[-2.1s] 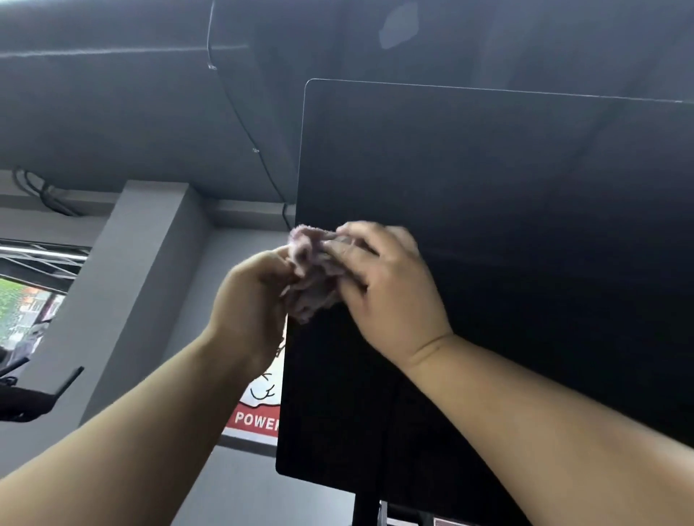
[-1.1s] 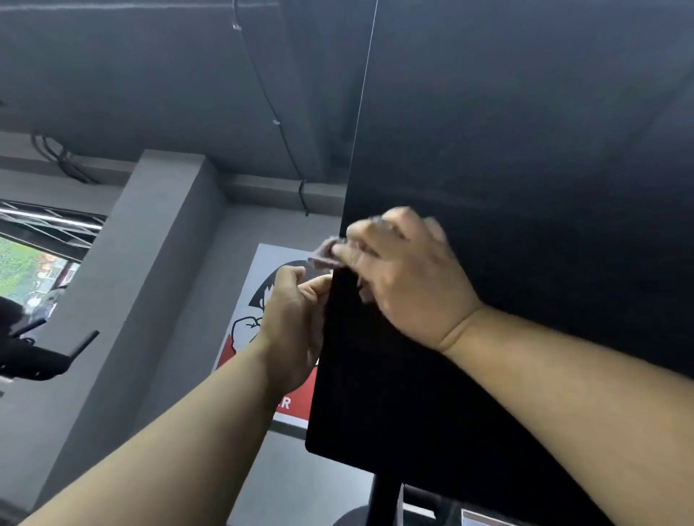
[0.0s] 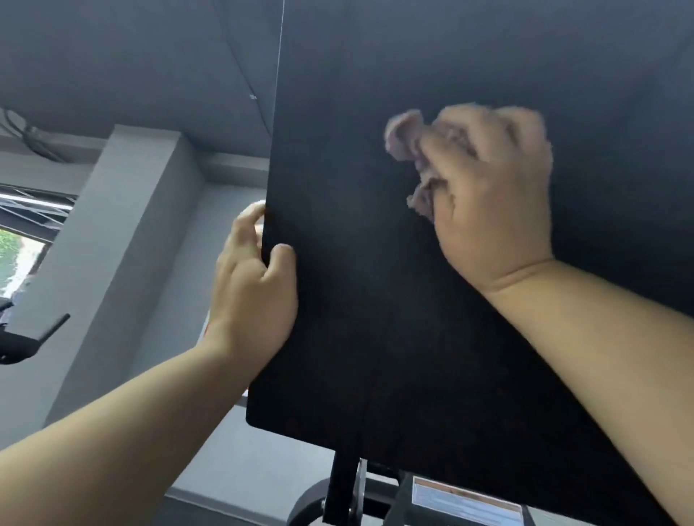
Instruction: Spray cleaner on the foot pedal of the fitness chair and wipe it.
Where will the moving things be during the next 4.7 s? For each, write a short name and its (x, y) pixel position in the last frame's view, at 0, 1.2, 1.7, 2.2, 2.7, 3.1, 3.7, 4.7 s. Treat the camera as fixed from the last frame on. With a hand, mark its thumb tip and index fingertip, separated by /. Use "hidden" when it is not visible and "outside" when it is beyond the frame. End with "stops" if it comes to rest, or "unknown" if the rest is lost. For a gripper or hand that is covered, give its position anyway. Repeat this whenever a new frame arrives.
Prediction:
pinkish-mauve cleaning cloth: (423, 155) (417, 255) (499, 232) (582, 218) (612, 220) (634, 193) outside (627, 335)
left hand: (277, 245)/(286, 204) (395, 290)/(357, 198) (502, 247)/(496, 145) (490, 268)/(482, 180) (521, 224)/(540, 149) (513, 227)/(527, 156) (526, 250)/(535, 177) (524, 260)/(542, 186)
right hand: (427, 162)/(414, 136) (452, 277)/(420, 244) (522, 257)/(496, 222) (612, 247)/(579, 209) (644, 245)/(617, 201) (660, 196)/(631, 169) outside (661, 344)/(615, 307)

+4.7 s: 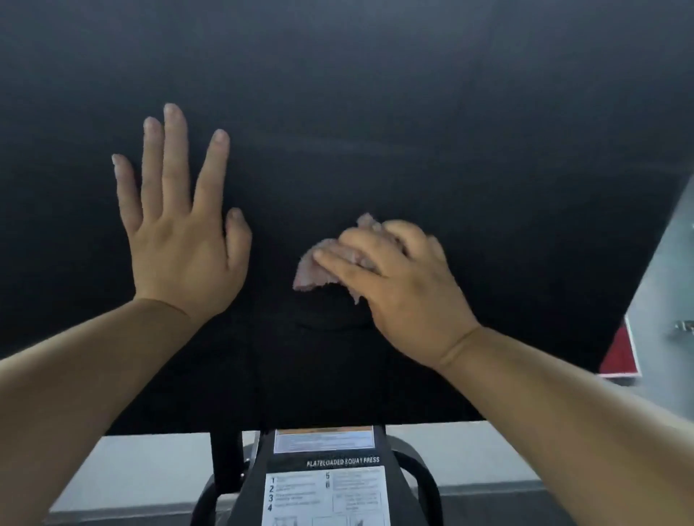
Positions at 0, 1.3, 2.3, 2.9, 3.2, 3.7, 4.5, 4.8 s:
pinkish-mauve cleaning cloth: (336, 262) (511, 140) (539, 173) (556, 267) (579, 208) (621, 172) (676, 227) (670, 230)
left hand: (230, 210)/(215, 130) (480, 172)/(477, 162) (504, 200)/(547, 184) (540, 260)/(537, 266) (585, 203)/(572, 212) (604, 198)/(600, 185) (667, 223)/(654, 225) (654, 234)/(649, 229)
right hand: (361, 265)/(326, 239) (550, 265)/(540, 189) (649, 219)/(607, 229) (668, 218)/(619, 239) (662, 224)/(633, 258) (677, 220)/(608, 226) outside/(600, 246) outside/(596, 249)

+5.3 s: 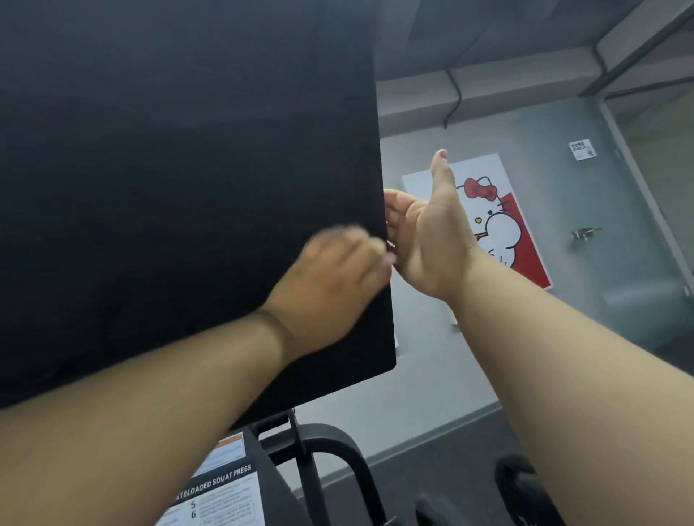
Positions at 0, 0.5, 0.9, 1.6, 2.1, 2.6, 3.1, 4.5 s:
pinkish-mauve cleaning cloth: (374, 245) (332, 291) (318, 273) (315, 184) (313, 224) (381, 269) (378, 329) (389, 368)
left hand: (375, 258)/(374, 254) (342, 324)/(364, 314) (335, 328)/(348, 313) (309, 222)/(337, 182) (313, 225)/(303, 209) (372, 291)/(374, 267) (371, 324)/(385, 307) (389, 361)/(381, 357)
right hand: (432, 154)/(348, 200) (433, 167)/(354, 203) (428, 170)/(353, 206) (424, 177)/(355, 208) (424, 178)/(357, 209) (422, 175)/(358, 218) (407, 200)/(360, 246) (401, 210)/(366, 251)

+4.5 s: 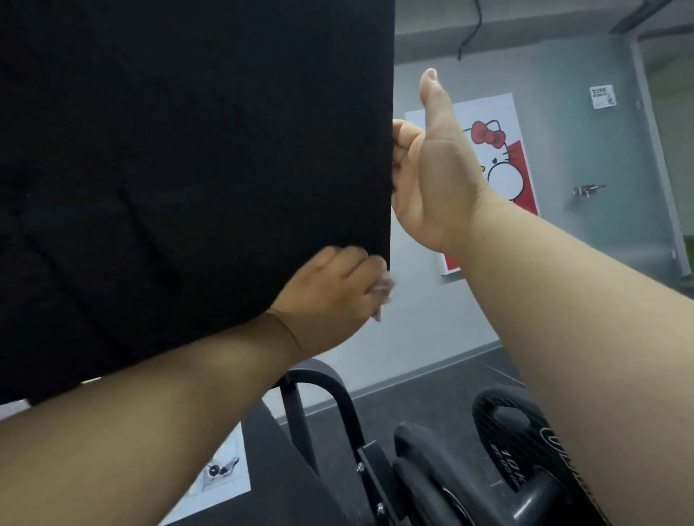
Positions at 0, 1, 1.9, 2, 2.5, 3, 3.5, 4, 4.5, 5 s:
pinkish-mauve cleaning cloth: (382, 291) (315, 335) (165, 187) (208, 296) (148, 318) (96, 318) (3, 345) (154, 178) (39, 206) outside
left hand: (382, 281)/(374, 280) (306, 337)/(306, 337) (155, 172)/(172, 163) (200, 289)/(221, 284) (142, 307)/(162, 300) (86, 315)/(112, 309) outside/(34, 311) outside outside outside
right hand: (415, 85)/(364, 153) (394, 209)/(368, 227) (328, 282)/(277, 292) (317, 285)/(268, 295) (269, 298)/(219, 306) (218, 311)/(160, 323) outside (108, 181)/(152, 146) outside/(39, 185) outside

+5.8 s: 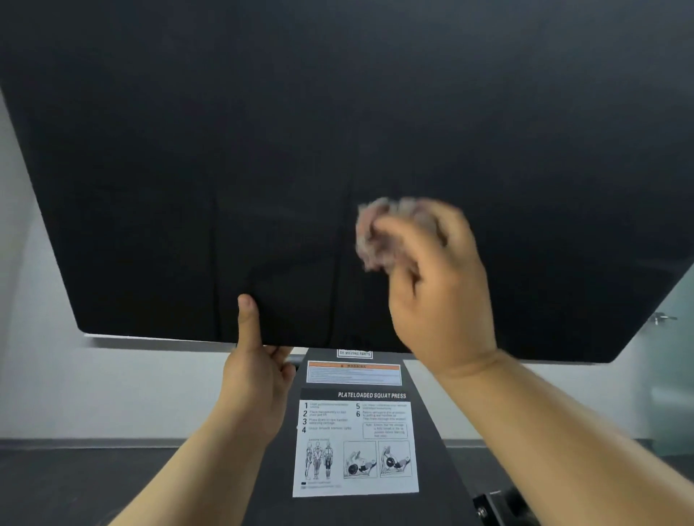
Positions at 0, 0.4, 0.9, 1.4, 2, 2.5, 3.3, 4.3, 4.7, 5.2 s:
pinkish-mauve cleaning cloth: (388, 233) (328, 326) (340, 330) (390, 323) (380, 329) (272, 355) (203, 155) (111, 266) (97, 317) (38, 283)
left hand: (250, 296)/(285, 303) (249, 295)/(290, 301) (248, 295)/(283, 300) (250, 298)/(284, 306) (244, 310)/(285, 306) (171, 308)/(222, 305) (112, 316)/(199, 296) (49, 314)/(136, 300) (45, 314)/(140, 296) (57, 315)/(138, 303)
right hand: (410, 250)/(384, 216) (342, 337)/(328, 332) (358, 336)/(345, 342) (404, 329)/(386, 325) (394, 334)/(376, 339) (282, 365)/(267, 366) (222, 174)/(192, 152) (134, 272)/(102, 256) (85, 325)/(85, 312) (46, 291)/(42, 291)

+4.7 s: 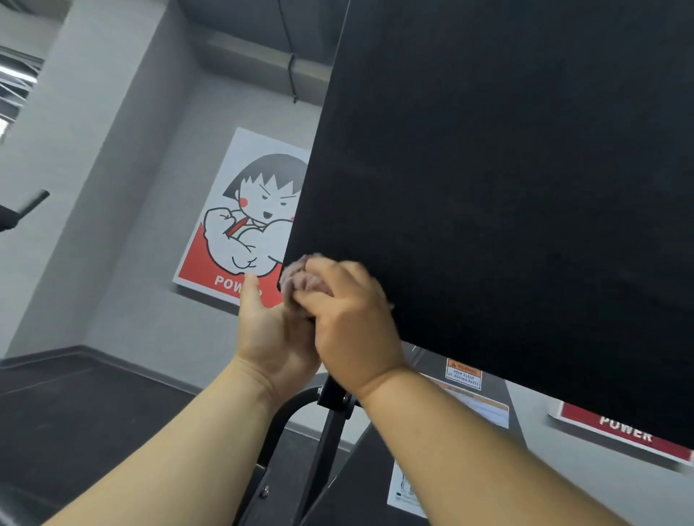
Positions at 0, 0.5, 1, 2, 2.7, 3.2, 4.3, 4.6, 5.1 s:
pinkish-mauve cleaning cloth: (304, 283) (276, 241) (360, 324) (682, 229) outside outside outside (606, 251) outside
left hand: (257, 268)/(323, 272) (264, 271)/(321, 277) (278, 277)/(329, 287) (617, 220)/(639, 137) (688, 209)/outside (659, 293)/outside outside (521, 251)/(559, 199) (586, 316)/(617, 261)
right hand: (299, 288)/(290, 275) (280, 250)/(276, 249) (375, 339)/(354, 334) (690, 255)/(639, 244) outside outside outside (608, 255)/(621, 264) outside

